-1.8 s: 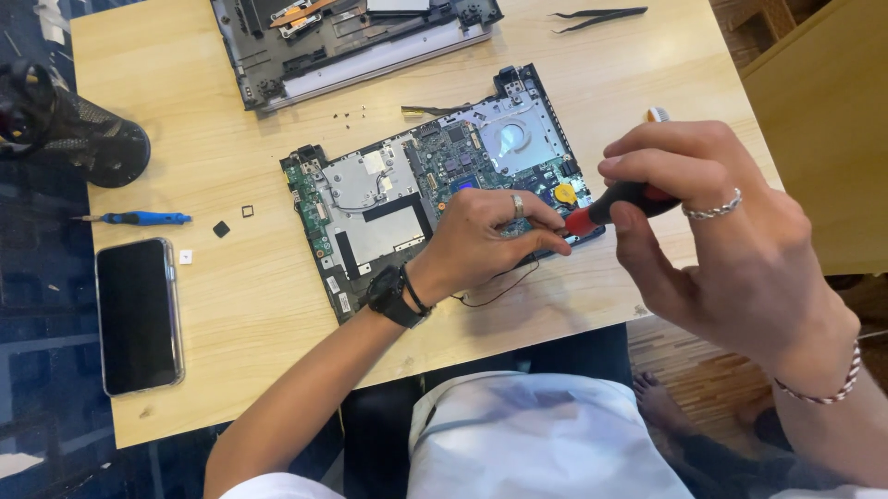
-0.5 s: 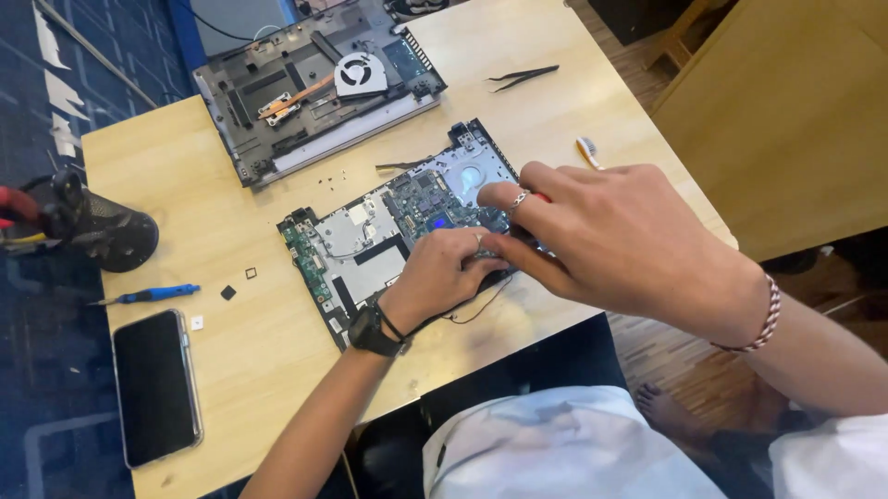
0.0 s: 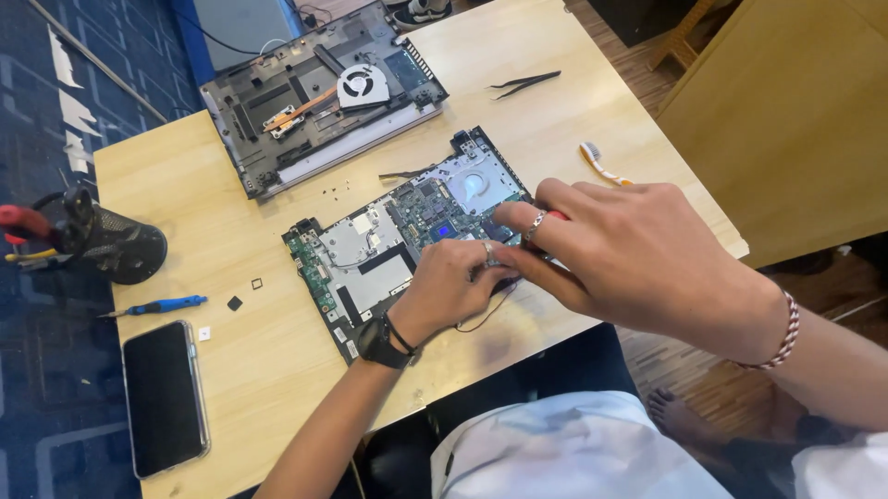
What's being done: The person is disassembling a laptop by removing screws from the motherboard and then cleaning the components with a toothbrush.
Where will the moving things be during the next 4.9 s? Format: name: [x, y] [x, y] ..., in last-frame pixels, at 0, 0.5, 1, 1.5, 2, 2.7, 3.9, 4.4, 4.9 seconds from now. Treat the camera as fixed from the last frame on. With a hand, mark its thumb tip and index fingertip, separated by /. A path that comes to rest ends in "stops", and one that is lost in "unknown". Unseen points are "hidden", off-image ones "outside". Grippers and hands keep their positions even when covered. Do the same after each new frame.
red and black screwdriver: [551, 222] [558, 218] [543, 251] [543, 242] [683, 174] [655, 215] [692, 217] [688, 207] [682, 201]
left hand: [507, 266]/[516, 268] [529, 270]/[496, 264] [518, 271]/[525, 263] [527, 277]/[515, 257] [518, 280]/[495, 277] [430, 197]/[415, 212] [315, 168]/[306, 178] [314, 174]/[304, 191] [315, 172]/[304, 187]
right hand: [498, 256]/[515, 224] [512, 258]/[516, 230] [551, 265]/[538, 230] [528, 238]/[543, 189] [762, 137]/[755, 165] [712, 210]/[724, 216] [763, 205]/[750, 208] [756, 192]/[779, 174] [749, 183]/[772, 164]

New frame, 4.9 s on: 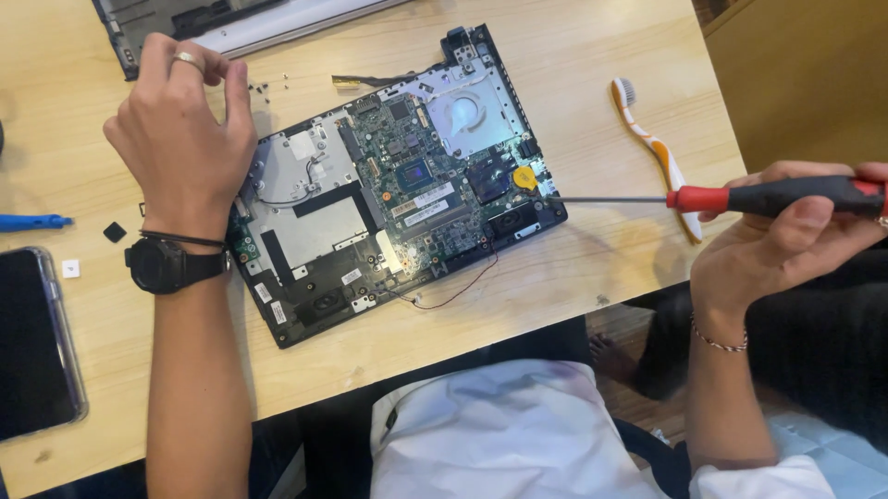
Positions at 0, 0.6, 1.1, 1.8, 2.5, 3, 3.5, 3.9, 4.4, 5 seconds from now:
red and black screwdriver: [721, 200] [734, 204] [715, 204] [710, 206] [652, 185] [623, 181] [622, 189] [604, 195] [625, 196] [677, 200]
left hand: [237, 66]/[219, 87] [214, 65]/[198, 89] [200, 62]/[190, 87] [204, 64]/[191, 88] [485, 184]/[491, 116] [581, 203]/[568, 207] [594, 216]/[568, 200] [572, 195]/[590, 213] [579, 216]/[587, 205] [556, 224]/[564, 197]
right hand: [823, 201]/[853, 176] [839, 204]/[880, 172] [804, 204]/[859, 171] [808, 206]/[858, 180] [704, 193]/[689, 145] [600, 204]/[617, 176] [586, 252]/[606, 135] [682, 190]/[617, 170] [649, 214]/[621, 164] [682, 201]/[678, 155]

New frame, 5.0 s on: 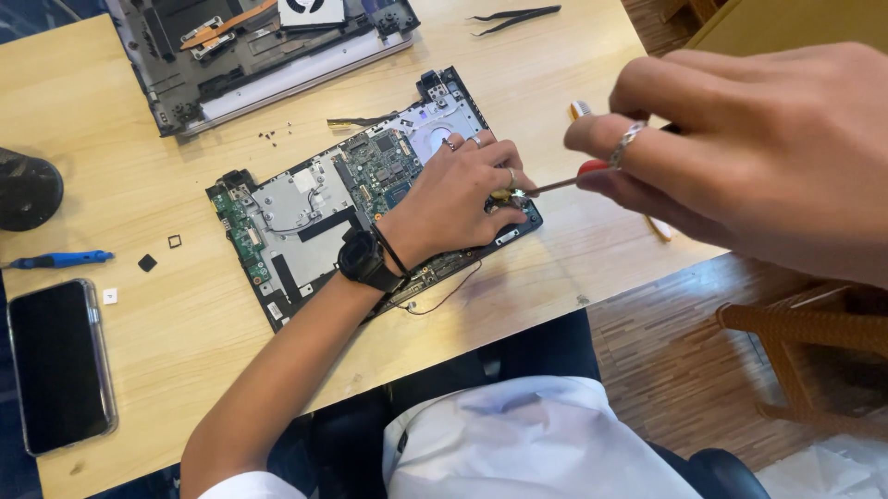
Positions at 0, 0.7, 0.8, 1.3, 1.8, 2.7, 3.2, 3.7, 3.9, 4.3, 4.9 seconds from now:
red and black screwdriver: [594, 172] [693, 151] [693, 154] [650, 182] [623, 115] [588, 30] [581, 22] [566, 45] [564, 48] [538, 61] [548, 80]
left hand: [529, 222]/[533, 197] [512, 192]/[508, 190] [502, 194]/[508, 197] [520, 192]/[515, 178] [367, 85]/[352, 94] [246, 127]/[247, 128] [242, 116]/[237, 117] [235, 107]/[228, 110] [232, 102]/[228, 106] [486, 145]/[492, 103] [523, 126]/[507, 127]
right hand: [598, 172]/[589, 135] [728, 148]/[736, 93] [728, 157]/[740, 94] [662, 185]/[674, 135] unknown

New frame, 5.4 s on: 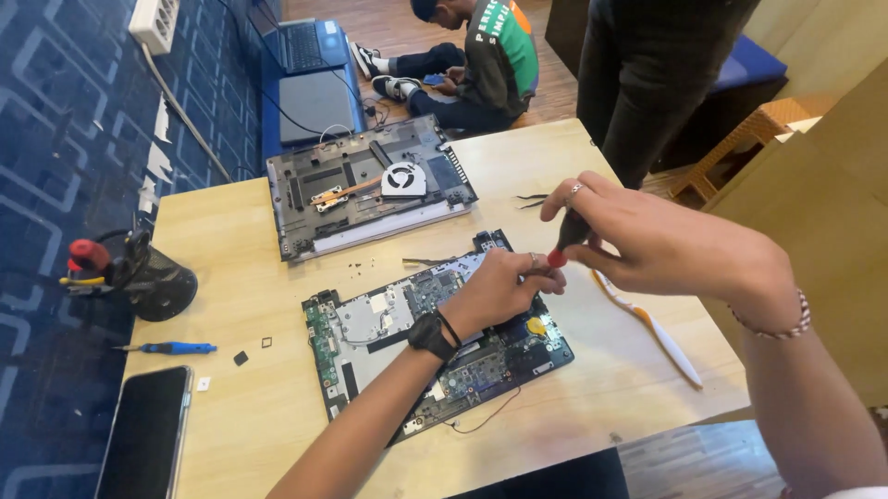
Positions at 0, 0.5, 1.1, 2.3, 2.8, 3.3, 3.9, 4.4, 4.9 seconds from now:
red and black screwdriver: [562, 248] [561, 234] [564, 246] hidden hidden [677, 204] [629, 225] [580, 229] [582, 227]
left hand: [552, 281]/[558, 288] [552, 272]/[562, 260] [554, 279]/[549, 275] [530, 305]/[527, 297] [515, 307]/[538, 296] [517, 296]/[545, 294] [523, 291]/[525, 303] [531, 282]/[544, 275] [545, 280]/[553, 288]
right hand: [579, 253]/[554, 232] [572, 214]/[556, 197] [570, 244]/[580, 213] unknown

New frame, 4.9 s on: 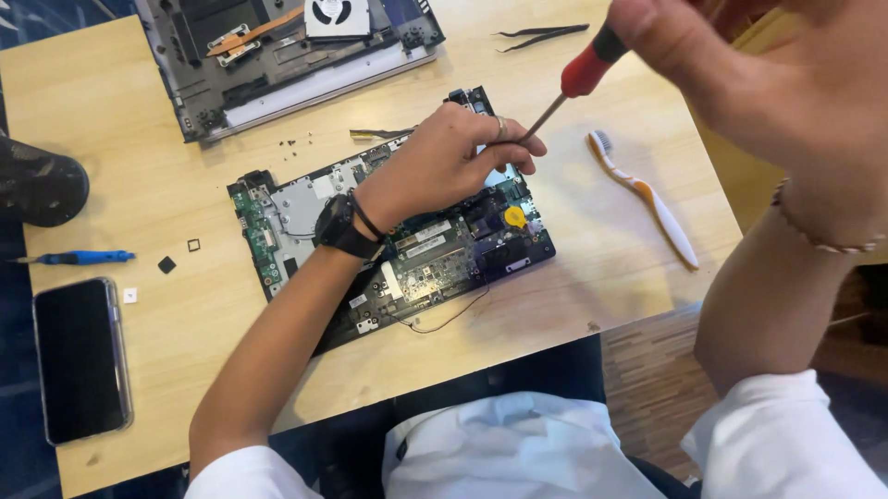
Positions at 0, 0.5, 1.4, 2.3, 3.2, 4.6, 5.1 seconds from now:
red and black screwdriver: [590, 64] [582, 76] [568, 95] [590, 112] [645, 94] [616, 112] [593, 118]
left hand: [529, 148]/[539, 157] [535, 165]/[538, 162] [530, 170]/[530, 167] [536, 175]/[529, 168] [505, 161]/[534, 160] [516, 156]/[526, 163] [520, 164]/[526, 168]
right hand: [591, 9]/[606, 49] [584, 29]/outside [571, 56]/[588, 27] [550, 90]/[595, 52] [656, 24]/[694, 24] [609, 54]/[650, 57] [569, 81]/[607, 84]

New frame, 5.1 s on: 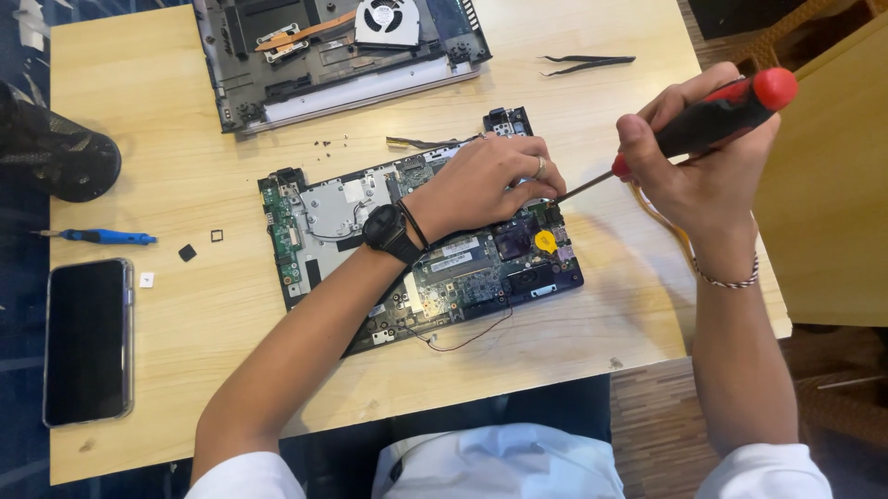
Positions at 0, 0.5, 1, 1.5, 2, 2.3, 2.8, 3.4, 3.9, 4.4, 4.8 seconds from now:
red and black screwdriver: [642, 155] [627, 151] [609, 139] [626, 153] [627, 160] [622, 154] [631, 155] [682, 136] [729, 118] [699, 128] [684, 128]
left hand: [557, 193]/[561, 197] [568, 195]/[581, 198] [572, 204]/[559, 194] [577, 204]/[570, 199] [577, 199]/[578, 189] [570, 197]/[579, 194] [566, 194]/[581, 186] [563, 191]/[556, 189] [405, 103]/[376, 117] [315, 128]/[316, 128] [307, 131]/[313, 128]
right hand: [622, 116]/[660, 123] [581, 149]/[631, 129] [576, 160]/[617, 89] [584, 161]/[636, 78] [589, 162]/[646, 79] [616, 155]/[706, 69] [605, 152]/[718, 48] [714, 97]/[848, 19] [798, 68]/[786, 80] [755, 78]/[732, 109] [731, 87]/[737, 96]

